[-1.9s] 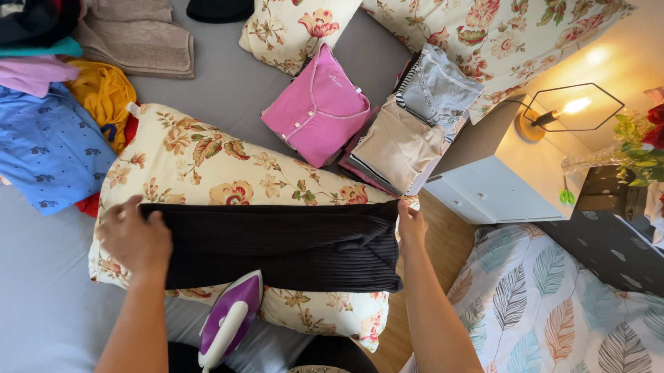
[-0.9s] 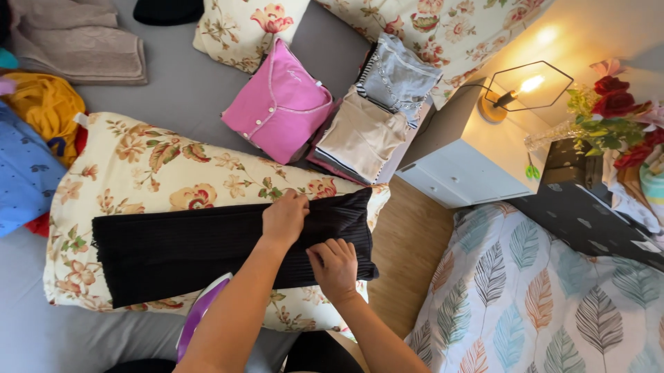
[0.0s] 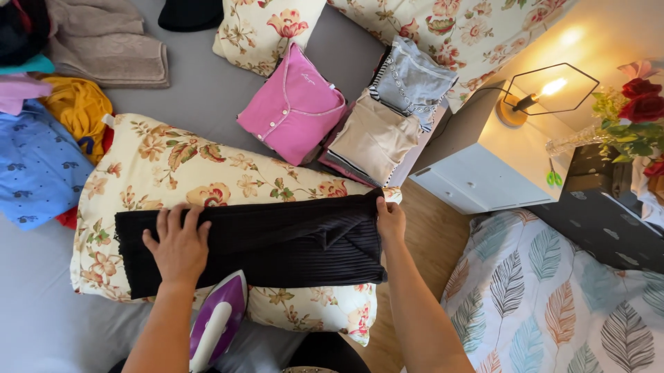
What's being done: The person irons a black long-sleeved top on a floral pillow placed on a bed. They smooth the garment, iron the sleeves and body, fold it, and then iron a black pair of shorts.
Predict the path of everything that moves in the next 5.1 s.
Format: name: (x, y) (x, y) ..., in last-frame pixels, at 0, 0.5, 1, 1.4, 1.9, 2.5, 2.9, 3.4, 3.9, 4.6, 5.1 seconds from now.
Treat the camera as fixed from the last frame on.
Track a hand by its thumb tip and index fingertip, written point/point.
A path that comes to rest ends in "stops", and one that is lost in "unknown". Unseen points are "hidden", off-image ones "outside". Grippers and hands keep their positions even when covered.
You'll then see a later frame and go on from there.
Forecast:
black ribbed buttoned top: (252, 245) (252, 243) (254, 241) (258, 238) (262, 240) (263, 253) (263, 253) (263, 253) (265, 252) (261, 250) (257, 253)
purple and white iron: (218, 319) (218, 319) (218, 319) (219, 312) (220, 308) (123, 271) (252, 241) (258, 236) (284, 227) stops
left hand: (208, 224)/(200, 209) (187, 215)/(176, 212) (172, 213)/(160, 211) (242, 302)/(216, 298) (219, 307)/(199, 282) (135, 239)/(100, 239) (278, 236)/(275, 210) (283, 228)/(275, 206) (307, 220)/(294, 199) (304, 236)/(302, 212) (303, 234)/(300, 213)
right hand: (381, 197)/(380, 208) (323, 236)/(324, 231) (326, 254)/(315, 227) (327, 229)/(332, 208) (367, 193)/(367, 191) (312, 240)/(327, 211) (331, 253)/(342, 223) (339, 240)/(348, 218) (367, 217)/(361, 200) (373, 204)/(367, 203) (374, 203)/(363, 207)

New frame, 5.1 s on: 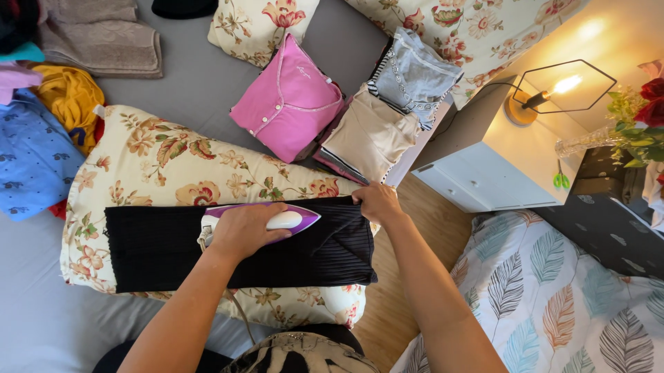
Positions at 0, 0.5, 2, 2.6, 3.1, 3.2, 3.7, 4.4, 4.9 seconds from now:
black ribbed buttoned top: (243, 247) (246, 240) (246, 240) (246, 240) (245, 237) (245, 238) (280, 242) (288, 239) (284, 239)
purple and white iron: (260, 223) (213, 232) (75, 316) (40, 331) stops
left hand: (287, 232)/(285, 209) (250, 223)/(230, 199) (119, 274)/(108, 273) (103, 298)/(109, 297) (129, 231)/(104, 236) (144, 232)/(110, 234) (229, 269)/(222, 227) (226, 238)/(216, 213) (232, 238)/(214, 215)
right hand: (365, 201)/(353, 205) (286, 235)/(296, 212) (217, 271)/(208, 241) (215, 274)/(207, 244) (212, 272)/(204, 241) (209, 272)/(202, 242) (249, 221)/(260, 220) (271, 239)/(287, 221) (232, 253)/(235, 220)

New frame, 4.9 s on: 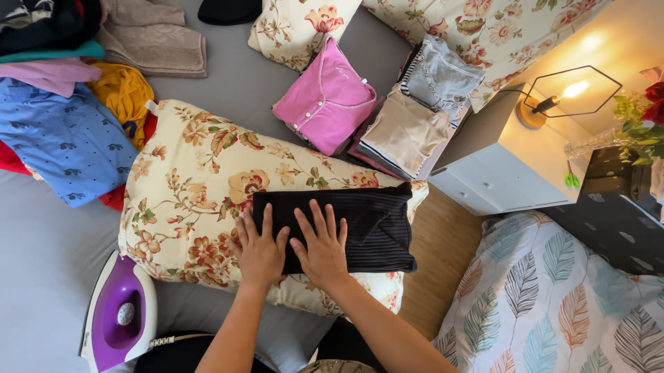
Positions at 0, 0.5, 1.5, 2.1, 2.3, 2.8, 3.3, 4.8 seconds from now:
purple and white iron: (120, 312) (120, 312) (246, 247) (320, 253) (338, 258) (237, 256) (212, 259) (217, 263)
left hand: (288, 228)/(268, 206) (213, 243)/(182, 227) (255, 233)/(227, 202) (329, 236)/(313, 208) (350, 246)/(337, 216) (240, 238)/(216, 216) (223, 244)/(199, 223) (223, 248)/(199, 226)
right hand: (293, 239)/(296, 209) (266, 250)/(274, 212) (353, 247)/(361, 219) unknown

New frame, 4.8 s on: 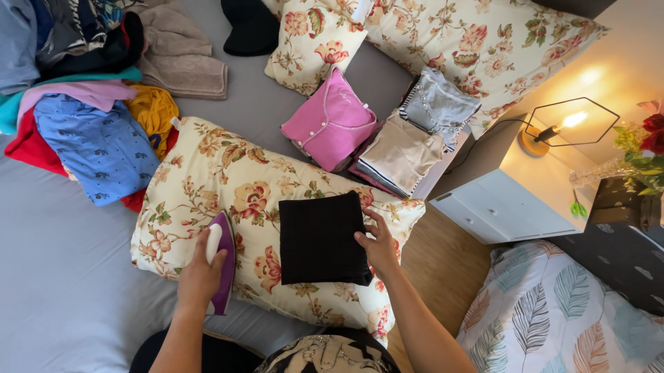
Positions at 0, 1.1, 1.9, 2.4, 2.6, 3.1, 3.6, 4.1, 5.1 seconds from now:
black ribbed buttoned top: (324, 239) (320, 237) (320, 237) (320, 237) (318, 232) (355, 177) (329, 225) (322, 226) (322, 223)
purple and white iron: (217, 262) (282, 225) (274, 231) (238, 224) (238, 224) (238, 224) (238, 224) (267, 217) (309, 240)
left hand: (224, 250)/(206, 230) (290, 213)/(280, 193) (281, 219)/(265, 199) (286, 233)/(281, 213) (297, 248)/(271, 232) (341, 217)/(350, 194) (291, 234)/(285, 211) (274, 216)/(261, 196) (322, 247)/(319, 225)
right hand: (355, 236)/(365, 210) (333, 274)/(347, 244) (335, 272)/(351, 242) (339, 270)/(352, 242) (347, 255)/(346, 248) (403, 168)/(362, 171) (364, 241)/(365, 235) (347, 245)/(360, 234) (347, 249)/(358, 236)

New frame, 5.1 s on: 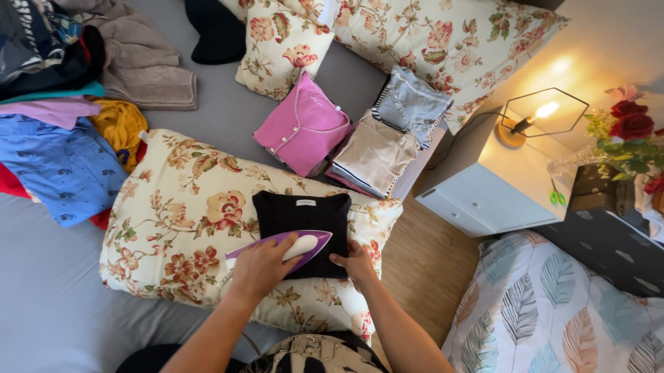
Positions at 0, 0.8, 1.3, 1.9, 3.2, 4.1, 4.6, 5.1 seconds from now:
black ribbed buttoned top: (303, 232) (306, 232) (304, 236) (306, 236) (381, 153) (367, 148) stops
purple and white iron: (282, 252) (285, 252) (249, 241) (212, 230) (228, 188) (228, 188) (207, 229) (189, 219)
left hand: (299, 257)/(294, 235) (307, 254)/(301, 235) (263, 231)/(245, 217) (218, 218)/(199, 210) (355, 157)/(338, 148) (296, 183)/(295, 159) (222, 253)/(214, 247) (221, 241)/(221, 221)
right hand: (329, 257)/(340, 242) (330, 255)/(341, 242) (330, 255)/(340, 243) (331, 257)/(342, 246) (389, 181)/(399, 176) (358, 191)/(370, 170) (271, 253)/(270, 230) (229, 240)/(226, 211)

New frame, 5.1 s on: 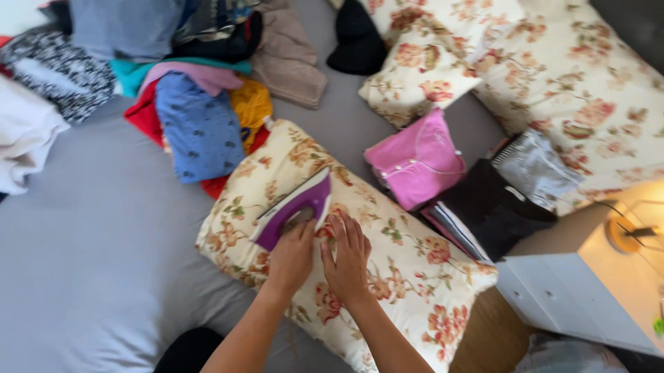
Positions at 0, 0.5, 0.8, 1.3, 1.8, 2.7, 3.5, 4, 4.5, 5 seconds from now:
purple and white iron: (295, 211) (301, 186) stops
black shorts: hidden outside outside outside (26, 211) (288, 269) (333, 228) (342, 259) (349, 296) (369, 294)
white garment: (23, 135) (23, 135) (23, 135) (26, 143) (146, 186) (145, 180) stops
left hand: (310, 241)/(316, 220) (103, 216)/(84, 210) (78, 194)/(11, 187) (49, 187)/(26, 169) (171, 206)/(150, 177) (282, 163)/(281, 168) (358, 266)/(355, 266) (379, 285)/(387, 284) (356, 307)/(351, 269) (328, 300)/(317, 269)
right hand: (322, 245)/(330, 216) (172, 209)/(163, 180) (150, 193)/(154, 164) (157, 215)/(157, 180) (217, 246)/(220, 228) (402, 296)/(397, 251) (387, 304)/(387, 295) (391, 285)/(383, 271) (408, 286)/(403, 273) (414, 282)/(412, 276)

